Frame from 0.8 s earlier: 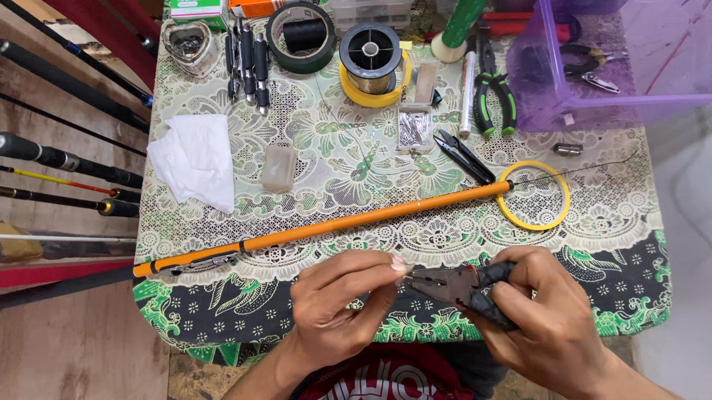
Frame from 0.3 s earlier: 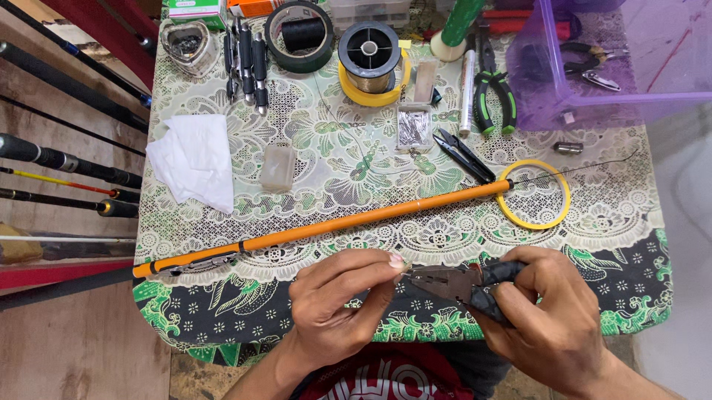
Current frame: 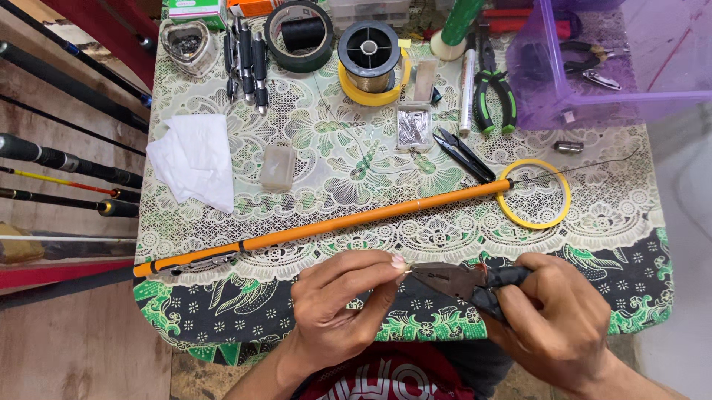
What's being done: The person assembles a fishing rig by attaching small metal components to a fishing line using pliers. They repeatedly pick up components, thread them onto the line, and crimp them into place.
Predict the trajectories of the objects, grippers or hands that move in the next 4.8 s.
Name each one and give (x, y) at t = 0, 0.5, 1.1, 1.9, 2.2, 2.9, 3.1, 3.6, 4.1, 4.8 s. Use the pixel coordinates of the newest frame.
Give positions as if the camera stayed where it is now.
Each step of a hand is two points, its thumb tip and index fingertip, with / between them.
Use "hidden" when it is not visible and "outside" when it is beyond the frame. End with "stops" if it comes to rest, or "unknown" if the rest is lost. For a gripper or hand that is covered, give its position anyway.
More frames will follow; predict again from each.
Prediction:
rusty pliers with black handles: (467, 284) (465, 287) (463, 294) (467, 299) (467, 299) (484, 301) (481, 296) (470, 271) (440, 266) (431, 276)
small translucent plastic box: (278, 168) (278, 168) (278, 168) (278, 168) (278, 168) (278, 168) (278, 168) (285, 168) (329, 188) (379, 253)
short thin wire piece: (407, 270) (411, 272) (411, 272) hidden hidden hidden hidden (376, 274) stops
left hand: (399, 271)/(402, 270) (396, 268)/(406, 271) (397, 269)/(407, 271) (403, 273)/(414, 274) (406, 274)/(417, 274) (423, 261)/(429, 257) (425, 261)/(421, 251) (309, 165)/(271, 131) (343, 185)/(348, 164) (390, 231)/(406, 232)
right hand: (490, 285)/(519, 307) (457, 309)/(498, 306) (453, 319)/(479, 329) (454, 320)/(478, 330) (451, 320)/(501, 319) (499, 313)/(476, 303) (491, 303)/(472, 297) (477, 275)/(469, 279) (444, 272)/(446, 280) (436, 283)/(439, 281)

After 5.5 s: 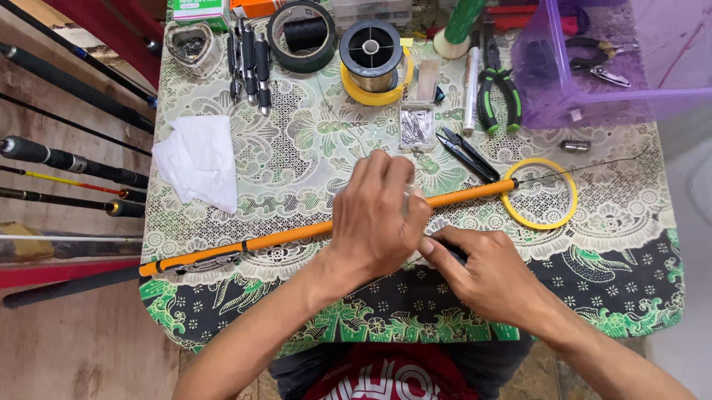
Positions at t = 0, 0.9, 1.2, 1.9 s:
rusty pliers with black handles: (445, 247) (430, 174) (427, 178) (422, 200)
small translucent plastic box: (405, 206) (276, 166) stops
left hand: (416, 194)/(405, 186) (375, 149)/(365, 125) (392, 156)/(384, 131) (374, 167)/(371, 160)
right hand: (421, 245)/(439, 266) (418, 194)/(466, 217) (413, 197)/(455, 221) (409, 225)/(445, 241)

